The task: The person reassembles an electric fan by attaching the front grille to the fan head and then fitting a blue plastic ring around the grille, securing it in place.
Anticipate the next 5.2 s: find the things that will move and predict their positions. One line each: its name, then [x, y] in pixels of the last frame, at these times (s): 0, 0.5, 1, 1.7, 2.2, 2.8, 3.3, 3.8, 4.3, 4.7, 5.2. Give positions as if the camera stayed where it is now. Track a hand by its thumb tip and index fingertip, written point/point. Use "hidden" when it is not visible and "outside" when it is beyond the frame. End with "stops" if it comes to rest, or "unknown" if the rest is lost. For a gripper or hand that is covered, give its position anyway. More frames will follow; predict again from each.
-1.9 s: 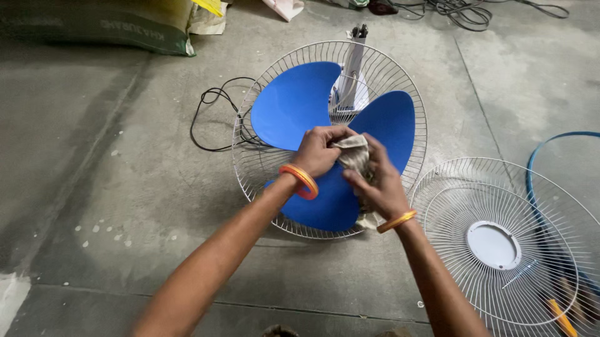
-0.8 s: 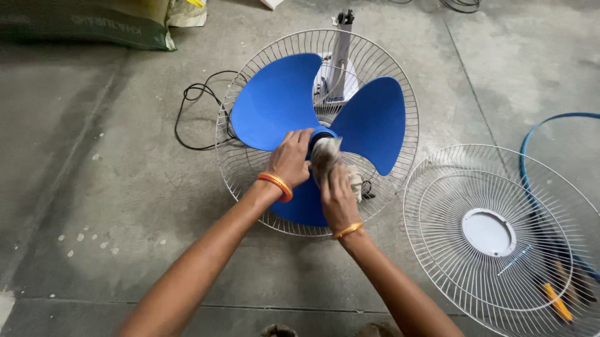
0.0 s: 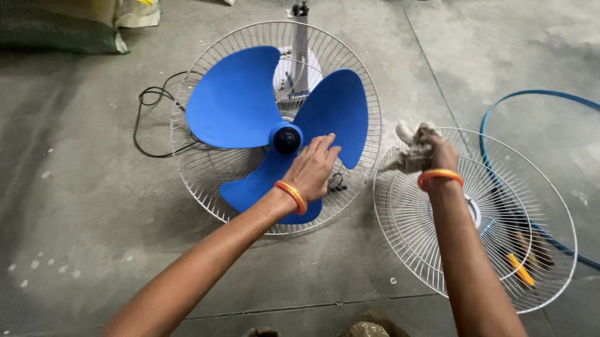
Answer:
white wire front grille: [472, 215] [472, 215] [472, 198] [457, 100] [492, 45] [451, 39] [343, 120] [287, 126] [293, 122] [295, 128] [286, 133]
beige cleaning rag: [411, 150] [391, 120] stops
left hand: [323, 173]/[336, 148] [335, 184]/[350, 162] [335, 187]/[350, 166] [366, 171]/[363, 142] [358, 112]/[327, 95] [309, 64]/[307, 72] [227, 71]/[198, 46] [195, 110]/[160, 98] [208, 112]/[178, 111] [218, 109]/[177, 99] [215, 121]/[166, 115]
right hand: [425, 132]/[425, 132] [364, 195]/[384, 177] [411, 168]/[409, 162] outside outside [576, 156]/[579, 144] [460, 142]/[456, 126] [379, 119]/[380, 114] [378, 111]/[376, 111] [384, 123]/[383, 119] [375, 113]/[380, 112]

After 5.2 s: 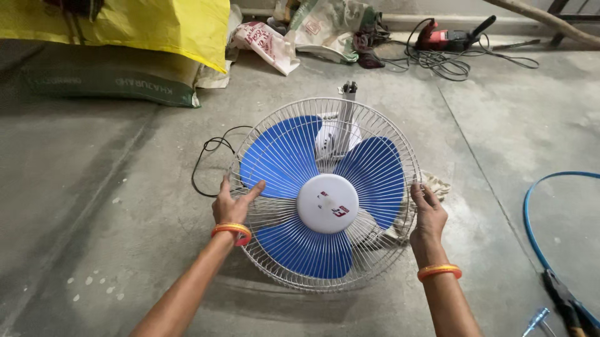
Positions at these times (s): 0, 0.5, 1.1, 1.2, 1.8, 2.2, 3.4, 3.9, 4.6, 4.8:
electric fan with blue blades: [326, 195] [324, 196] [329, 198] [332, 202] [336, 198] stops
white wire front grille: [328, 203] [325, 206] [331, 190] [334, 187] [339, 179] stops
left hand: [265, 185]/[224, 175] [266, 193]/[224, 172] [256, 170]/[227, 184] [260, 168]/[235, 189] [254, 176]/[232, 170] [259, 182]/[236, 167] [265, 176]/[237, 161] stops
right hand: [415, 187]/[419, 184] [413, 189]/[415, 186] [419, 181]/[413, 202] [422, 179]/[418, 196] [436, 185]/[439, 185] [430, 187]/[431, 184] [423, 182]/[427, 175] [424, 182]/[429, 177] [427, 186]/[431, 179] [426, 186]/[431, 179]

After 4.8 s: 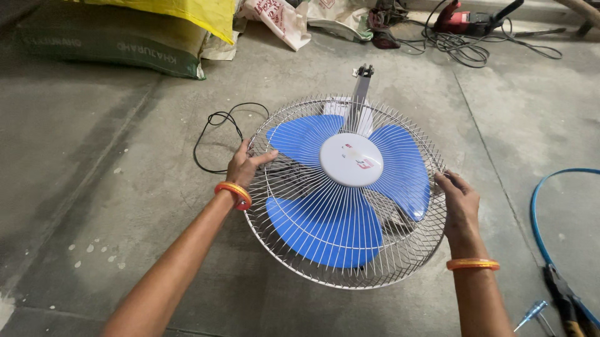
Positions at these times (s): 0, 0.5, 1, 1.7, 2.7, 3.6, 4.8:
electric fan with blue blades: [347, 181] [346, 176] [347, 178] [346, 175] [368, 178] stops
white wire front grille: [351, 160] [350, 156] [351, 157] [351, 155] [386, 172] stops
beige cleaning rag: [434, 184] [434, 184] [434, 184] [434, 184] [434, 184] [434, 184] [509, 213]
blue plastic ring strip: [534, 225] [534, 225] [534, 225] [534, 225] [534, 225] [532, 194] [512, 185]
left hand: [275, 154]/[246, 139] [238, 139]/[241, 138] [236, 138]/[242, 139] [232, 149]/[239, 145] [405, 160]/[390, 126] [555, 268]/[524, 226] [562, 200]/[550, 177]
right hand: [437, 176]/[443, 169] [461, 175]/[439, 173] [456, 178]/[439, 177] [453, 184]/[436, 176] [491, 205]/[474, 200] [534, 240]/[557, 233] [498, 242]/[520, 233]

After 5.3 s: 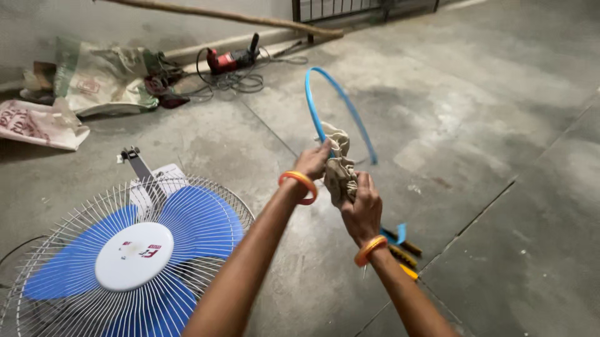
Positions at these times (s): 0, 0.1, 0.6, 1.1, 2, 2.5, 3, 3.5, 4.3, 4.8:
beige cleaning rag: [340, 167] [351, 152] [376, 231] [370, 232] [457, 238] [403, 195] [416, 144] [420, 108] [433, 123] [493, 150]
blue plastic ring strip: [319, 126] [327, 121] [284, 129] [303, 140] [330, 141] [396, 169] [415, 183] [416, 151] [414, 156] [377, 190]
left hand: [330, 138]/[336, 156] [340, 129]/[344, 150] [262, 98]/[283, 97] [281, 113]/[296, 117] [320, 126]/[333, 151] [377, 183]/[377, 208] [404, 201]/[396, 230] [415, 160]/[418, 176] [413, 166]/[407, 168] [368, 193]/[369, 203]
right hand: [343, 185]/[352, 176] [341, 174]/[355, 174] [383, 241]/[396, 232] [398, 235]/[397, 228] [483, 238]/[477, 219] [422, 192]/[412, 208] [443, 120]/[431, 125] [453, 75]/[447, 99] [467, 111]/[444, 120] [526, 139]/[514, 138]

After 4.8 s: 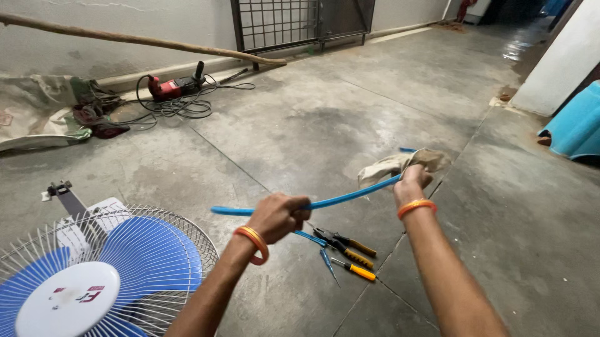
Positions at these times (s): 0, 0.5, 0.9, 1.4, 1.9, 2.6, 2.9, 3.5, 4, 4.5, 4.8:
beige cleaning rag: [403, 165] [359, 165] [407, 178] [406, 165] [380, 196] [348, 179] [335, 194] [346, 185] [348, 176] [353, 176] [348, 180]
blue plastic ring strip: [314, 205] [278, 212] [290, 209] [256, 213] [241, 231] [281, 272] [226, 294] [242, 284] [234, 288] [237, 278] [241, 288]
left hand: [304, 208]/[306, 217] [330, 205]/[330, 205] [288, 218]/[287, 218] [303, 210]/[305, 214] [308, 186]/[319, 190] [332, 201]/[335, 199] [328, 197]/[333, 201] [325, 202]/[331, 201] [328, 206]/[329, 219] [324, 225]/[323, 237] [339, 218]/[335, 229]
right hand: [427, 155]/[419, 155] [386, 158]/[374, 160] [425, 169]/[415, 170] [420, 157]/[412, 156] [393, 180]/[386, 179] [347, 170]/[336, 182] [338, 184]/[327, 193] [343, 180]/[336, 185] [351, 176]/[343, 178] [371, 151]/[364, 155] [360, 160]/[351, 168]

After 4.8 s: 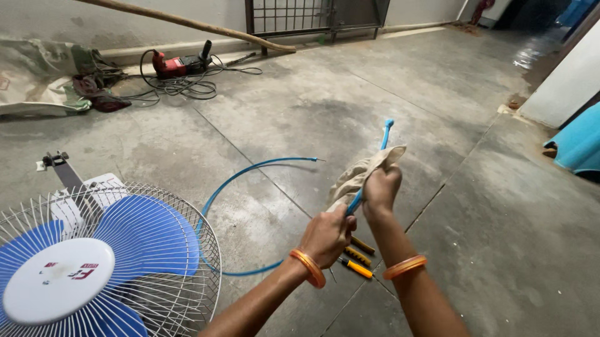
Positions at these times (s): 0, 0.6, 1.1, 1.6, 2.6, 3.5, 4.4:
beige cleaning rag: [363, 174] [378, 176] [415, 169] [410, 172] [381, 176] [362, 187] [382, 184]
blue plastic ring strip: [248, 273] [260, 266] [278, 233] [340, 212] [359, 199] [403, 154] [446, 153]
left hand: [354, 213]/[348, 223] [357, 235]/[349, 241] [342, 218]/[332, 233] [336, 212]/[331, 227] [335, 214]/[335, 222] [338, 207]/[345, 212] [337, 217]/[340, 226]
right hand: [378, 155]/[367, 163] [401, 155]/[391, 158] [439, 151]/[430, 152] [425, 162]/[417, 162] [399, 168]/[396, 168] [364, 185]/[362, 184] [391, 176]/[385, 180]

